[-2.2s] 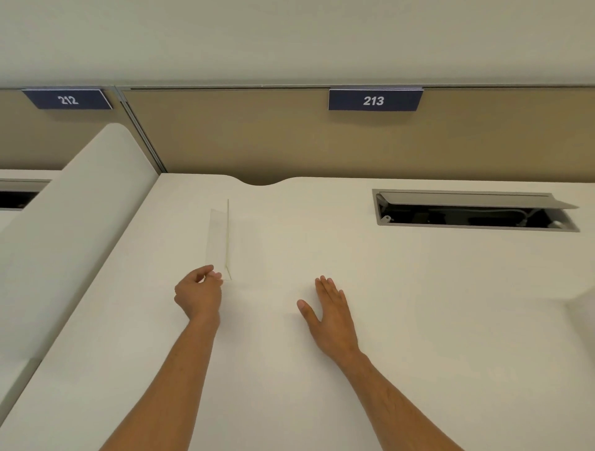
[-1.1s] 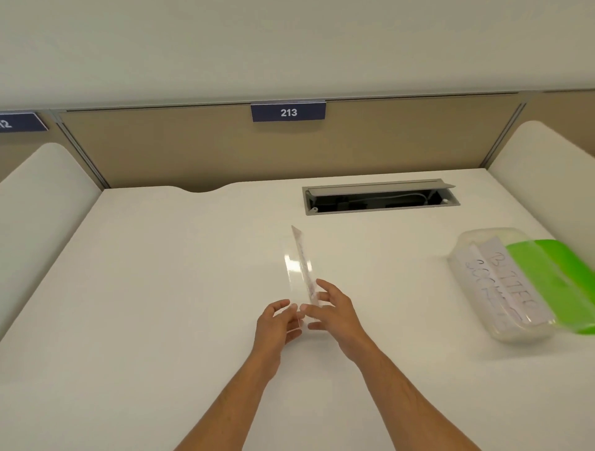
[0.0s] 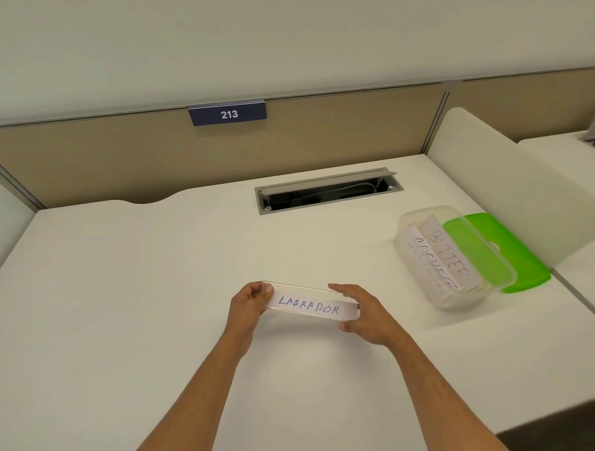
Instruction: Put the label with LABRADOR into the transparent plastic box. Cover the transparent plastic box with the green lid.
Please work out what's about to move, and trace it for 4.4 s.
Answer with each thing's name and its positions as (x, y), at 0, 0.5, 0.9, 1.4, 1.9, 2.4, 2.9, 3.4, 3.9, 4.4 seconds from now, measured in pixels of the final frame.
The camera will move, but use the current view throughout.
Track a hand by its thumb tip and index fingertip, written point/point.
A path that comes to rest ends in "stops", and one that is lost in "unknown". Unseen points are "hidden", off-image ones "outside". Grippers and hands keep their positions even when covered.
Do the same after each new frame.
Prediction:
clear LABRADOR label holder: (310, 302) (321, 304) (330, 304) (359, 288) (413, 256) (445, 243) (432, 255) stops
left hand: (271, 289)/(272, 288) (282, 294)/(283, 291) (292, 292)/(293, 290) (309, 287)/(313, 281) (343, 317)/(322, 291) (344, 319)/(322, 292) (344, 319)/(323, 292) (343, 317)/(323, 292) (354, 307)/(338, 286) (353, 306)/(338, 285)
right hand: (340, 328)/(329, 287) (360, 307)/(357, 296) (370, 306)/(367, 296) (402, 297)/(402, 286) (447, 277)/(455, 265) (468, 263)/(480, 258) (450, 278)/(459, 272) (463, 262)/(466, 263) (531, 278)/(531, 276) (502, 294)/(505, 290)

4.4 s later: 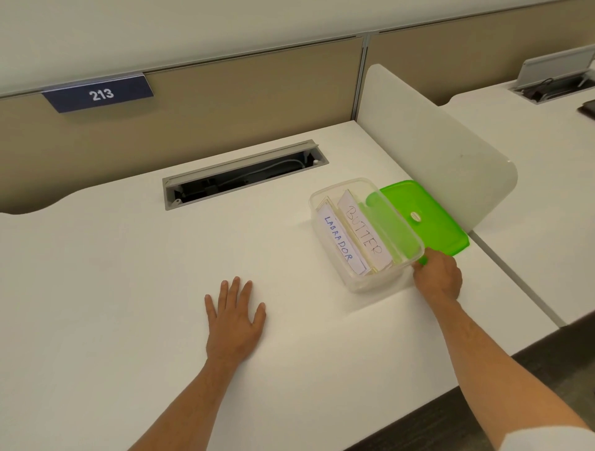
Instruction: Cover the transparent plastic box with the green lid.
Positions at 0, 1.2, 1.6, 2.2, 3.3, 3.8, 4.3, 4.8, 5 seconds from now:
green plastic lid: (416, 219) (420, 232) (422, 235) (423, 237) (453, 190) (385, 203) (365, 226) stops
left hand: (259, 304)/(247, 281) (260, 305)/(247, 281) (260, 305)/(247, 282) (260, 305)/(247, 282) (259, 304)/(246, 282) (259, 304)/(247, 281) (259, 305)/(246, 281) (258, 296)/(248, 282) (279, 273)/(273, 262)
right hand: (418, 266)/(422, 262) (436, 250)/(472, 249) (430, 258)/(472, 253) (440, 263)/(483, 256) (500, 218)/(516, 215) (429, 228)/(437, 222) (417, 241)/(421, 238) (415, 242)/(414, 242) (415, 244)/(413, 243)

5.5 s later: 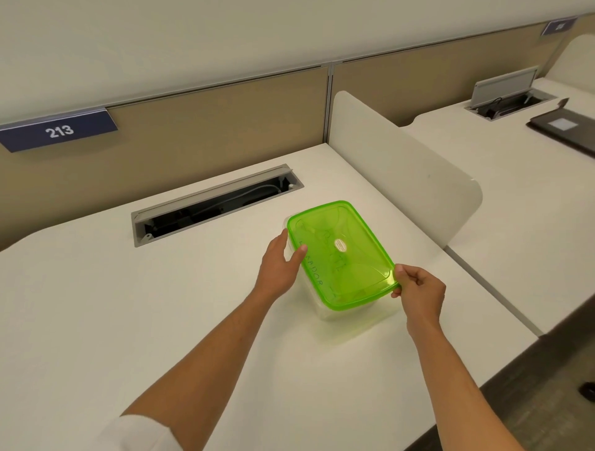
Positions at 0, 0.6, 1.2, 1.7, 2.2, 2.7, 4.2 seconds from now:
left hand: (304, 246)/(290, 230) (298, 226)/(286, 214) (291, 227)/(284, 222) (291, 231)/(288, 228) (288, 221)/(281, 229) (290, 223)/(283, 228) (331, 285)/(312, 297)
right hand: (398, 268)/(396, 267) (397, 263)/(395, 263) (392, 266)/(387, 264) (391, 265)/(384, 257) (366, 229)/(365, 230) (340, 197)/(344, 215) (386, 265)/(384, 274)

